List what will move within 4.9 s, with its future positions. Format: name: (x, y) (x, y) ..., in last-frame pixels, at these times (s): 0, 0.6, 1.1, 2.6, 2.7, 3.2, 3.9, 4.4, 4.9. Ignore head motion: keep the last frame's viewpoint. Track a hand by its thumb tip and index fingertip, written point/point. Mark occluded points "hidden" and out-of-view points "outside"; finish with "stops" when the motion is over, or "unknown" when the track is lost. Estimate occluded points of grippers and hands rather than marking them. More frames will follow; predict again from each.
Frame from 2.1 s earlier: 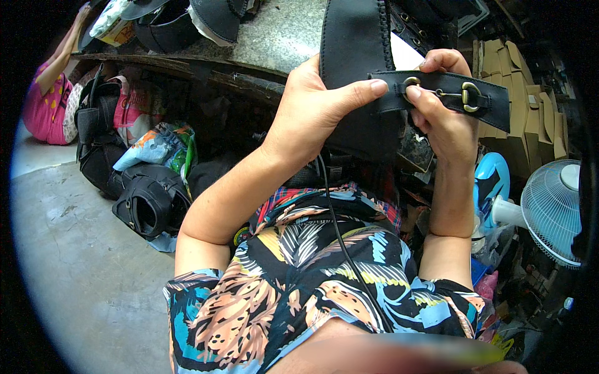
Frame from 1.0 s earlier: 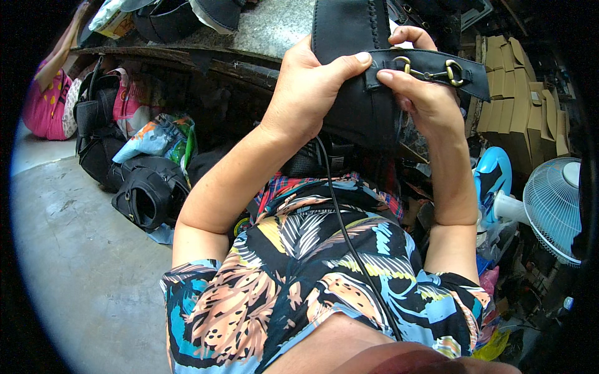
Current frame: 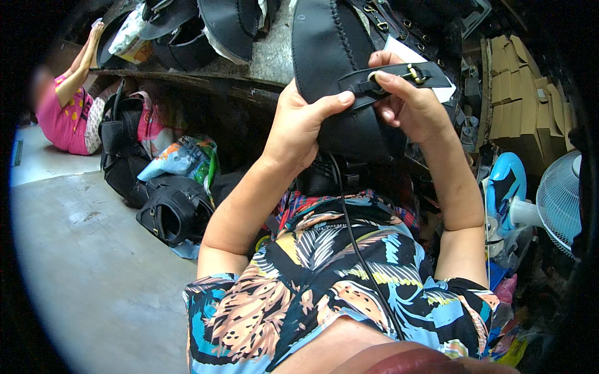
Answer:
black leather loafer upper: (343, 75) (346, 72) (331, 67) (358, 91) (358, 96) (359, 102) (355, 107) (362, 102) (361, 95)
black strap with brass horsebit buckle: (395, 79) (408, 85) (357, 52) (333, 103) (338, 104) (339, 108) (342, 111) (349, 106) (349, 103)
left hand: (352, 97)/(344, 74) (358, 93)/(351, 73) (295, 53)/(302, 44) (331, 96)/(326, 92) (334, 95)/(329, 92) (340, 93)/(334, 88) (338, 96)/(332, 94) (345, 92)/(341, 87) (350, 87)/(346, 82)
right hand: (376, 75)/(371, 63) (366, 109)/(370, 70) (457, 58)/(405, 41) (370, 129)/(373, 83) (366, 129)/(370, 86) (368, 126)/(366, 94) (359, 134)/(359, 100) (364, 131)/(362, 97) (367, 124)/(363, 89)

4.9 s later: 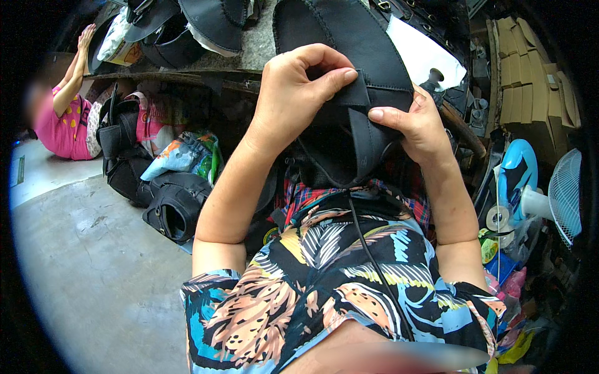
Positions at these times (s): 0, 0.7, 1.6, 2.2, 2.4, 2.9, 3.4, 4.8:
black leather loafer upper: (363, 82) (363, 86) (365, 90) (360, 83) (357, 84) (356, 81) (356, 76) (338, 85)
black strap with brass horsebit buckle: (350, 92) (350, 91) (353, 92) (351, 87) (348, 90) (332, 83) stops
left hand: (350, 73)/(346, 68) (350, 72)/(343, 68) (349, 74)/(339, 69) (341, 72)/(332, 61) (341, 75)/(334, 64) (350, 85)/(337, 70) (354, 88)/(337, 66) (280, 81)/(286, 51)
right hand: (371, 115)/(366, 75) (370, 113)/(365, 78) (376, 114)/(364, 86) (357, 109)/(355, 81) (358, 109)/(356, 82) (376, 85)/(361, 79) (374, 89)/(363, 71) (399, 78)/(378, 65)

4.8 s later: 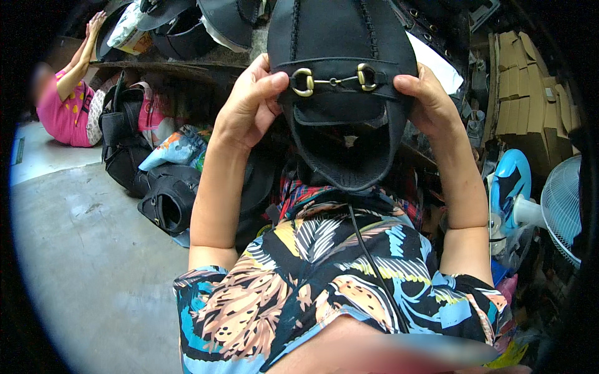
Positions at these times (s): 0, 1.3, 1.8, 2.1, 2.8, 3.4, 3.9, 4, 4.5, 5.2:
black leather loafer upper: (340, 84) (346, 86) (355, 92) (362, 91) (368, 84) (345, 81) (340, 82) (339, 73) (342, 82) (343, 86)
black strap with brass horsebit buckle: (335, 80) (344, 93) (356, 89) (373, 92) (390, 84) (368, 77) (365, 69) (359, 64) (348, 63) (344, 82)
left hand: (287, 76)/(293, 51) (293, 80)/(300, 46) (305, 75)/(305, 48) (314, 78)/(316, 51) (321, 87)/(329, 61) (350, 63)/(350, 55) (350, 69)/(348, 58) (350, 75)/(345, 57) (283, 76)/(295, 40) (287, 76)/(306, 47)
right hand: (397, 80)/(378, 69) (398, 94)/(384, 65) (408, 93)/(402, 82) (422, 86)/(393, 81) (427, 75)/(399, 55) (395, 91)/(388, 77) (373, 105)/(355, 88) (376, 103)/(361, 88) (420, 80)/(381, 75) (400, 87)/(361, 66)

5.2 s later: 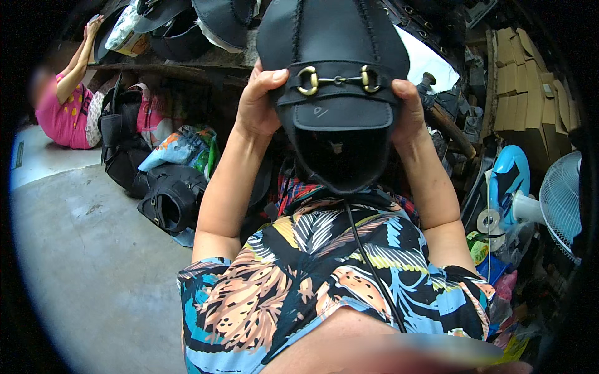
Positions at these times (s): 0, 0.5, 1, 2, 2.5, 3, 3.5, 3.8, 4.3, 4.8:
black leather loafer upper: (337, 84) (374, 76) (388, 38) (356, 68) (355, 73) (379, 35) (395, 81) (369, 80) (351, 67) (345, 76)
black strap with brass horsebit buckle: (338, 80) (375, 57) (300, 56) (308, 52) (329, 69) (332, 32) (339, 79) (382, 90) (340, 68) (345, 64)
left hand: (282, 75)/(300, 46) (323, 84)/outside (339, 72)/(335, 13) (341, 48)/(331, 42) (327, 33)/(314, 55) (371, 61)/(341, 16) (333, 90)/(366, 38) (334, 66)/(387, 51) (291, 36)/(309, 38) (294, 59)/(294, 43)
right hand: (394, 84)/(355, 64) (440, 57)/(392, 46) (430, 32)/(371, 33) (362, 68)/(364, 46) (363, 60)/(373, 40) (382, 36)/(404, 17) (425, 74)/(397, 47) (419, 71)/(391, 50) (410, 70)/(394, 33) (399, 72)/(384, 50)

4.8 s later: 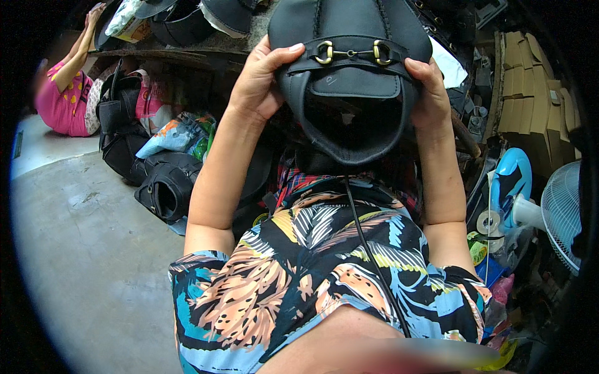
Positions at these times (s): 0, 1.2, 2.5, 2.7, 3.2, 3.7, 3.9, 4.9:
black leather loafer upper: (352, 65) (351, 70) (300, 39) (377, 28) (346, 58) (346, 55) stops
black strap with brass horsebit buckle: (352, 53) (359, 83) (332, 36) hidden hidden hidden hidden hidden
cobbler's hammer with wooden handle: (454, 118) (454, 118) (454, 118) (447, 109) (470, 33) (374, 44) (382, 32) (386, 41)
left hand: (300, 46)/(300, 29) (305, 67)/(302, 27) (284, 32)/outside (324, 82)/(347, 62) (319, 101)/(315, 100) (318, 86)/(313, 85) (318, 83)/(313, 81) (320, 74)/(316, 74)
right hand: (409, 64)/(393, 41) (406, 76)/(393, 44) (420, 87)/(428, 60) (443, 118)/(453, 101) (459, 61)/(462, 35) (382, 48)/(382, 30) (395, 50)/(396, 27) (392, 50)/(391, 33)

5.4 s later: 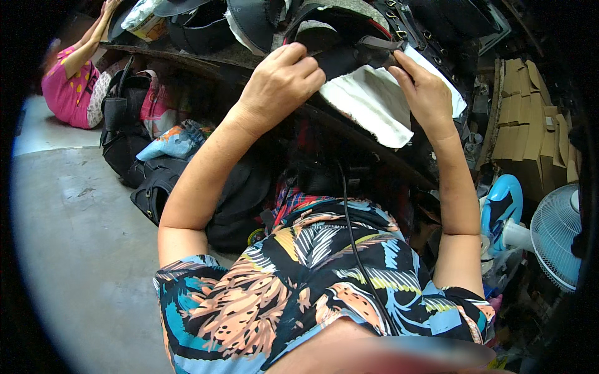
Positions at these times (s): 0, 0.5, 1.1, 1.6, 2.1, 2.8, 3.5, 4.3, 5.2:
black leather loafer upper: (351, 70) (350, 62) (350, 58) (358, 53) (358, 51) (362, 55) (356, 72) (352, 77) (372, 79)
cobbler's hammer with wooden handle: (389, 58) (370, 78) (404, 47) (376, 86) (374, 73) (385, 91) (438, 65) (427, 54) (432, 83)
left hand: (309, 83)/(317, 74) (313, 103)/(315, 99) (321, 95)/(326, 92) (321, 94)/(328, 88) (321, 99)/(330, 91) (318, 99)/(329, 90) (340, 102)/(337, 99) (330, 95)/(326, 95) (304, 61)/(323, 55)
right hand: (392, 71)/(397, 55) (370, 88)/(374, 69) (395, 69)/(398, 47) (379, 85)/(381, 67) (376, 87)/(379, 64) (384, 101)/(388, 88) (436, 80)/(435, 57) (418, 67)/(418, 53) (432, 96)/(436, 82)

